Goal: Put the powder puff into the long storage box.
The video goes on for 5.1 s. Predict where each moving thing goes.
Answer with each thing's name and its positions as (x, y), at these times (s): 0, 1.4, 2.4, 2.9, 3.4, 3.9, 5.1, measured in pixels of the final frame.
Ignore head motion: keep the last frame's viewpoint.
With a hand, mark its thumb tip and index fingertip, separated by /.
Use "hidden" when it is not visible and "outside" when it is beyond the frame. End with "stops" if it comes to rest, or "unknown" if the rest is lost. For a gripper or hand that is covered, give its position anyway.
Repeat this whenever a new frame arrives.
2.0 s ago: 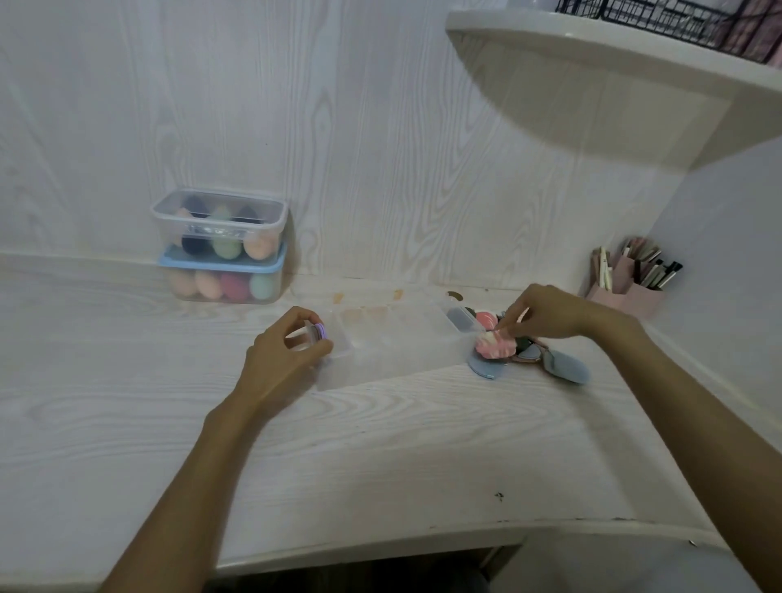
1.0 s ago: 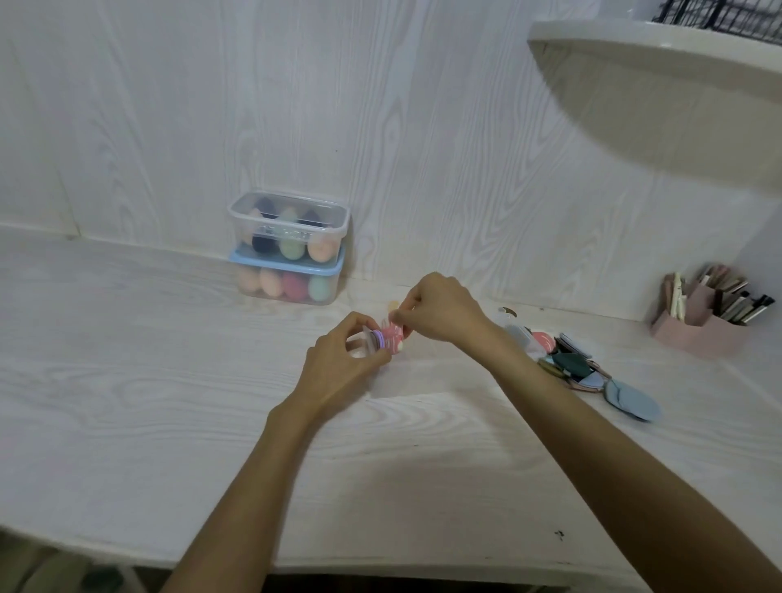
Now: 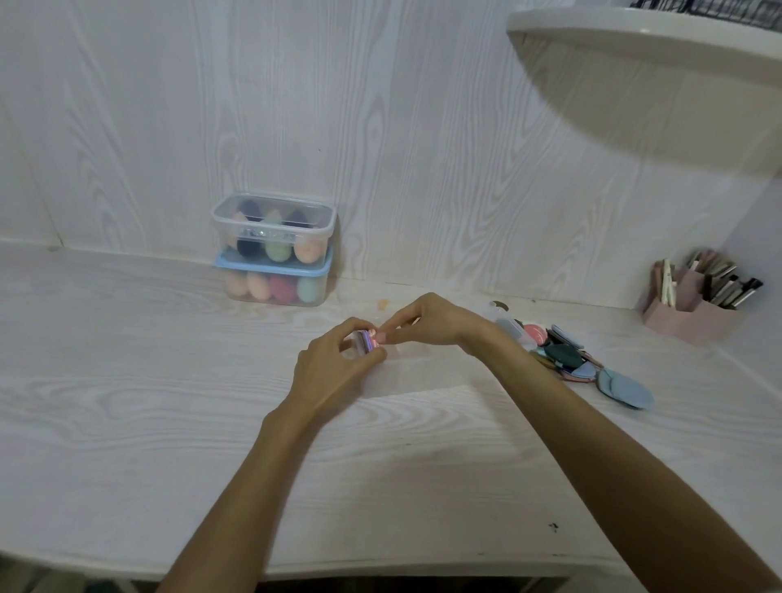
light blue teardrop puff: hidden (412, 315) (389, 349) (391, 350) (387, 346) (387, 346) hidden
olive yellow puff: (544, 359) (544, 359) (544, 359) (544, 359) (544, 359) (539, 362) (393, 340)
left hand: (383, 348)/(381, 334) (382, 350)/(379, 334) (368, 346)/(373, 335) (355, 322)/(370, 311) (366, 324)/(372, 313) (349, 313)/(348, 307) (401, 336)/(395, 326)
right hand: (376, 338)/(375, 334) (431, 299)/(427, 314) (379, 335)/(387, 339) (385, 332)/(380, 326) (504, 295)/(490, 297) (533, 365)/(535, 369) (390, 325)/(401, 333)

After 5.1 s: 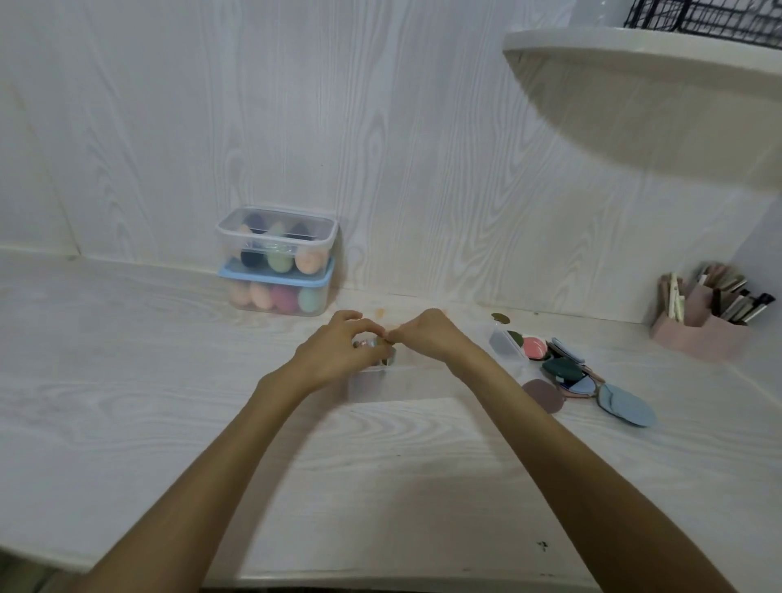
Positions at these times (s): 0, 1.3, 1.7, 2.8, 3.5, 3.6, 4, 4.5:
round mauve puff: (544, 395) (491, 299) (397, 343) hidden hidden hidden hidden hidden
dark teal puff: (563, 368) (563, 368) (563, 368) hidden (552, 379) (554, 380) (439, 314) (395, 345)
right hand: (385, 336)/(397, 343) (499, 302)/(503, 287) (398, 345)/(402, 339) (427, 314)/(425, 314) (559, 376)/(573, 366) (558, 380)/(566, 370) (446, 312)/(453, 306) (399, 333)/(410, 327)

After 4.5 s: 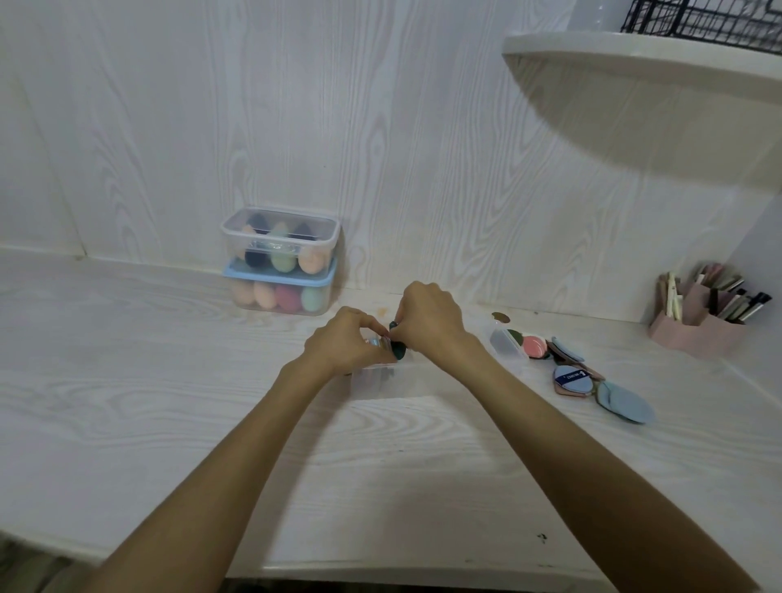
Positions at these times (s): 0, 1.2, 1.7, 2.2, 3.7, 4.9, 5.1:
blue puff with navy ribbon: (572, 379) (572, 379) (572, 379) (573, 378) (404, 346) (402, 350) (398, 350)
right hand: (401, 331)/(412, 325) (386, 338)/(404, 338) (484, 310)/(485, 316) (556, 385)/(588, 378) (409, 350)/(400, 334) (407, 346)/(405, 341) (407, 342)/(406, 341)

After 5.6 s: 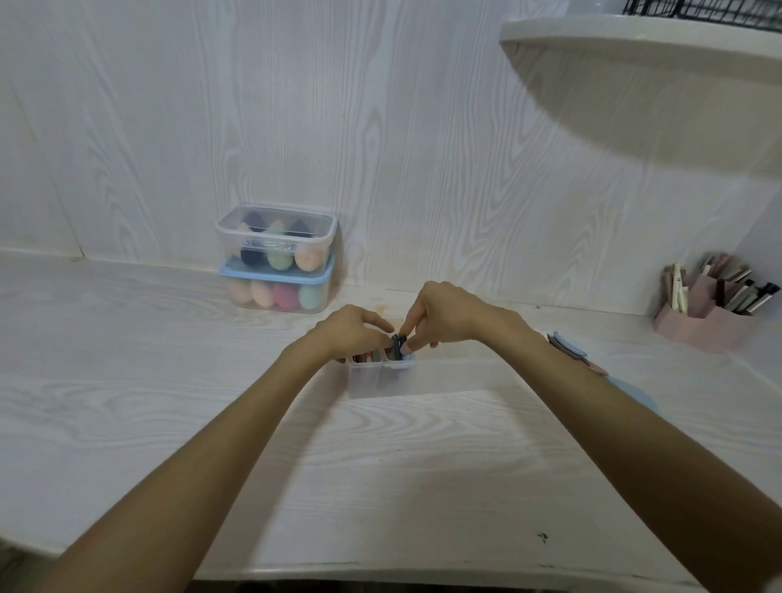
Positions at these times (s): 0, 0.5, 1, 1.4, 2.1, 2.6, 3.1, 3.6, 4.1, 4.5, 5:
light blue teardrop puff: (634, 393) (634, 393) (634, 393) (634, 394) (634, 396) (660, 395) (618, 364) (496, 331) (420, 345) (411, 349) hidden
dusty pink triangular puff: hidden hidden hidden hidden (584, 382) (584, 384) (566, 392) (420, 431) stops
left hand: (393, 339)/(395, 330) (397, 341)/(395, 337) (398, 341)/(392, 340) (382, 323)/(384, 316) (567, 386)/(591, 371) (586, 386)/(585, 374) (578, 391)/(567, 383) (432, 415)/(409, 388) (390, 333)/(407, 315) (405, 326)/(416, 332) (416, 343)/(411, 334)
right hand: (400, 351)/(398, 339) (404, 354)/(401, 343) (405, 350)/(414, 341) (422, 332)/(413, 328) (620, 414)/(611, 378) (647, 391)/(626, 387) (607, 360)/(600, 345) (483, 314)/(486, 304) (427, 340)/(431, 340) (431, 344)/(431, 335) (442, 385)/(432, 383)

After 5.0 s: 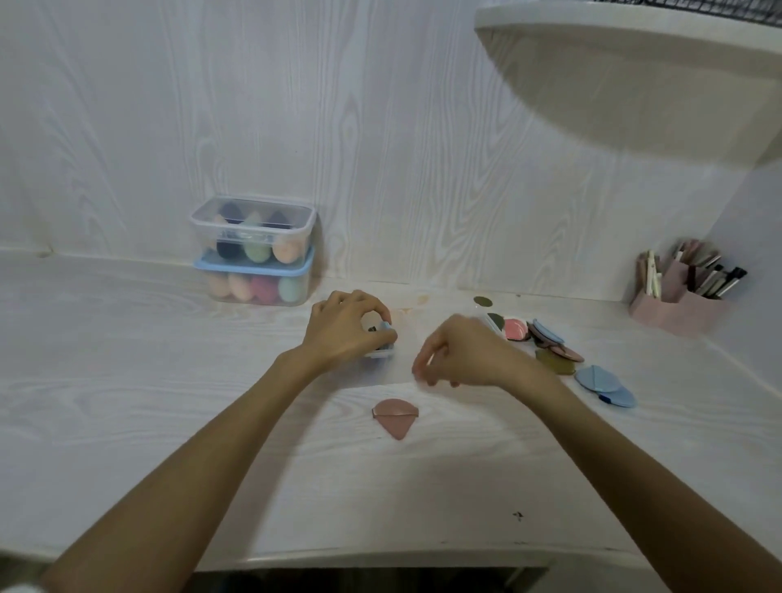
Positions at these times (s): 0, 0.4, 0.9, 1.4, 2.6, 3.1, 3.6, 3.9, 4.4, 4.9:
dusty pink triangular puff: (395, 417) (397, 412) (401, 334) (397, 337) hidden hidden hidden hidden hidden hidden
light blue teardrop puff: (596, 379) (596, 379) (596, 379) (596, 379) (446, 303) (396, 330) (394, 331) hidden hidden hidden
round blue puff with dark ribbon: (618, 396) (618, 396) (618, 396) (618, 396) (618, 396) (618, 396) (618, 396) (618, 396) (548, 321) (404, 331)
right hand: (420, 373)/(411, 371) (398, 411)/(402, 395) (392, 326)/(403, 333) (401, 341)/(396, 336) (452, 301)/(452, 284) (395, 329)/(397, 323) (407, 337)/(414, 319) (604, 336)/(609, 341) (558, 323)/(552, 309) (403, 315)/(405, 318)

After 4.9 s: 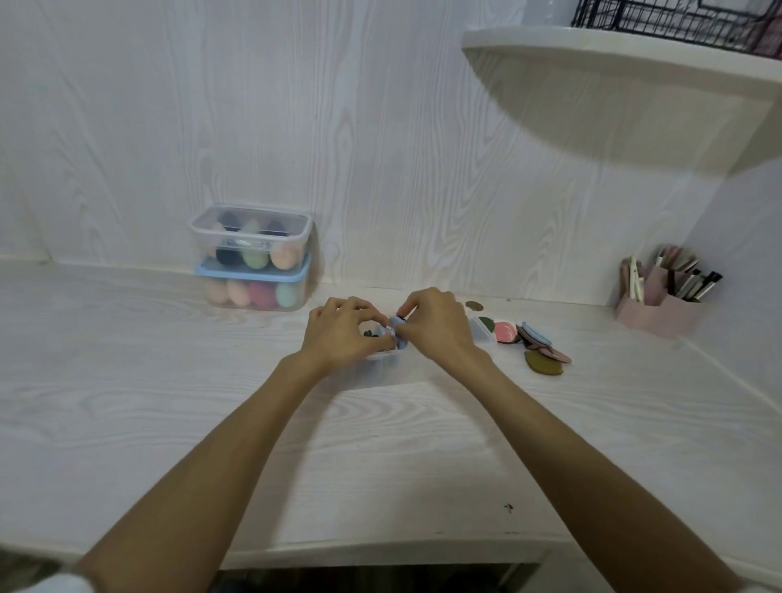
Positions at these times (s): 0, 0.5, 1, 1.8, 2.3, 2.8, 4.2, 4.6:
pale periwinkle puff: (535, 335) (535, 335) (535, 335) (535, 335) (540, 307) (431, 290) hidden hidden
moss green teardrop puff: (486, 324) (486, 324) (486, 324) (486, 324) (486, 324) (486, 324) (419, 315) (400, 332)
long clear storage box: (409, 356) (409, 356) (414, 350) (394, 350) stops
left hand: (394, 331)/(390, 322) (394, 330)/(389, 326) (424, 318)/(415, 301) (386, 328)/(387, 306) (376, 290)/(380, 289) (421, 281)/(422, 264) (403, 326)/(395, 317) (395, 324)/(394, 325)
right hand: (397, 318)/(399, 321) (414, 328)/(393, 330) (553, 324)/(549, 315) (543, 330)/(545, 351) (546, 307)/(540, 302) (452, 283)/(454, 280) (420, 311)/(423, 296) (396, 330)/(395, 309)

